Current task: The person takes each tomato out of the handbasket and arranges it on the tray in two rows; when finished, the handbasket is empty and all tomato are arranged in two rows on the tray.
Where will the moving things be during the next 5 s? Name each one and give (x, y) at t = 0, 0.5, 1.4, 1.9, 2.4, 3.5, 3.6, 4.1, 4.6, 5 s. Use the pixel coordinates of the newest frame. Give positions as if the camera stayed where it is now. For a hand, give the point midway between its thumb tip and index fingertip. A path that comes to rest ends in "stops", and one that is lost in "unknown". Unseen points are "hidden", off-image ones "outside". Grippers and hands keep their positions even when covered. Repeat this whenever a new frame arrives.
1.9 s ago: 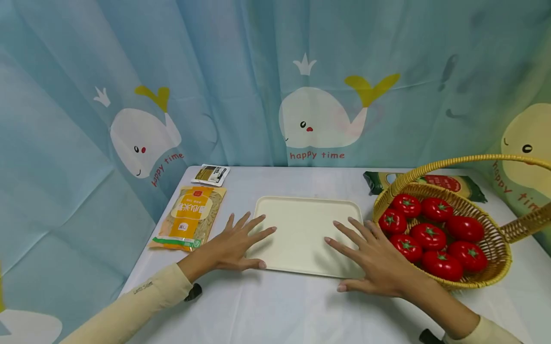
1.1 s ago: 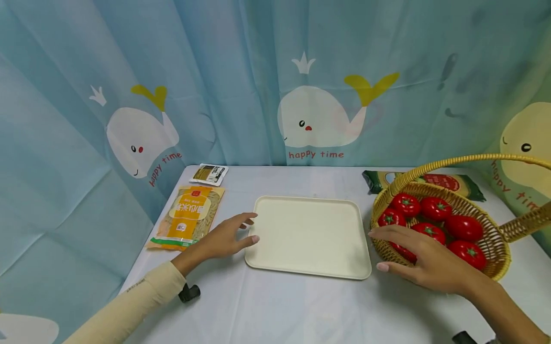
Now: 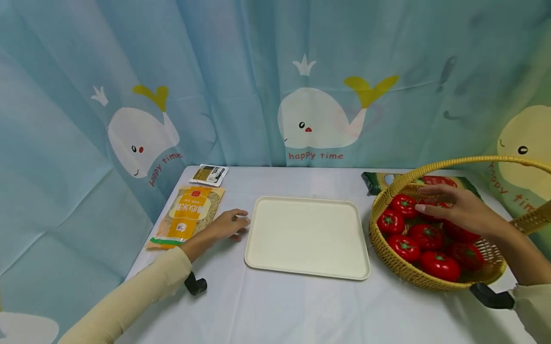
red tomato: (404, 206) (404, 206) (404, 206) (404, 206) (404, 206) (403, 205) (404, 205) (405, 203) (410, 199) (415, 198)
right hand: (430, 200) (428, 202) (416, 198) (411, 203) (411, 204) (411, 207) (411, 207) (412, 203) (416, 198) (422, 196)

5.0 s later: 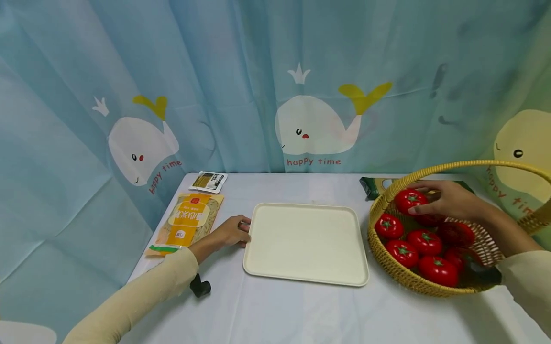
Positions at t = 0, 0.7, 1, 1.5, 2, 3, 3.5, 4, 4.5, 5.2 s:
red tomato: (411, 202) (417, 209) (420, 214) (423, 223) (412, 238) (359, 254) (341, 257) (324, 254) (312, 242) (297, 226)
right hand: (419, 200) (427, 207) (430, 211) (430, 220) (417, 234) (360, 254) (339, 260) (324, 258) (314, 245) (299, 226)

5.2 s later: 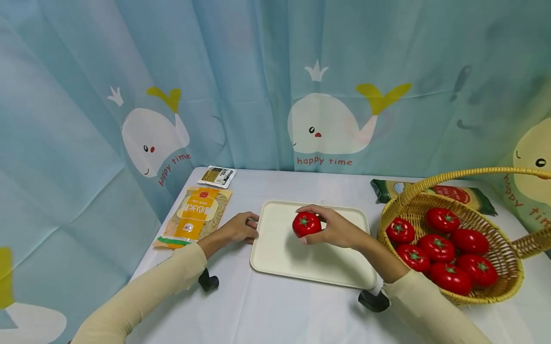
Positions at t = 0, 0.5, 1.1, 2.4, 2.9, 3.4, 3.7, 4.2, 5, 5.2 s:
red tomato: (307, 226) (298, 215) (288, 208) (276, 204) stops
right hand: (309, 226) (301, 214) (295, 209) (286, 201) (285, 202) (285, 201) (288, 202) (298, 206) (336, 235) (356, 242)

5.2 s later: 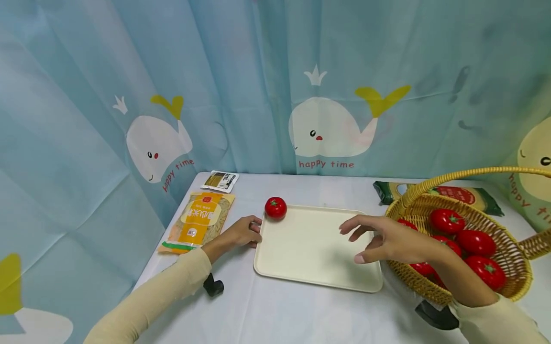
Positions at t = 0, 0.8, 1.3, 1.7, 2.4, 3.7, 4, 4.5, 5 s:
red tomato: (447, 221) (447, 221) (447, 221) (447, 221) (447, 221) (437, 221) (436, 221) (435, 221) (432, 217)
right hand: (358, 244) (428, 236) (442, 213) (448, 204) (450, 213) (444, 218) (443, 220) (440, 221) (439, 215)

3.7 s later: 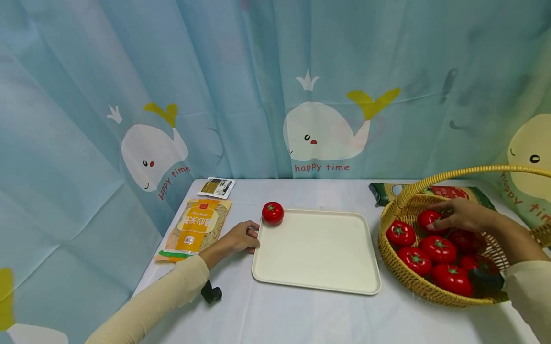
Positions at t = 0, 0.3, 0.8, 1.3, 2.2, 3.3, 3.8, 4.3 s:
red tomato: (431, 221) (431, 221) (429, 221) (426, 217) (433, 226) (420, 253) (394, 256) (371, 253)
right hand: (439, 217) (438, 220) (435, 220) (434, 214) (438, 222) (422, 247) (400, 250) (378, 250)

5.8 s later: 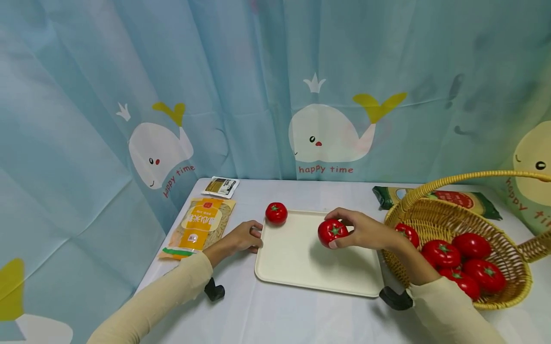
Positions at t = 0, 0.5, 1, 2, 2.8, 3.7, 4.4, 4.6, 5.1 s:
red tomato: (332, 233) (320, 226) (312, 221) (305, 216) stops
right hand: (338, 234) (326, 226) (318, 219) (312, 213) (312, 212) (316, 211) (318, 216) (326, 223) (356, 230)

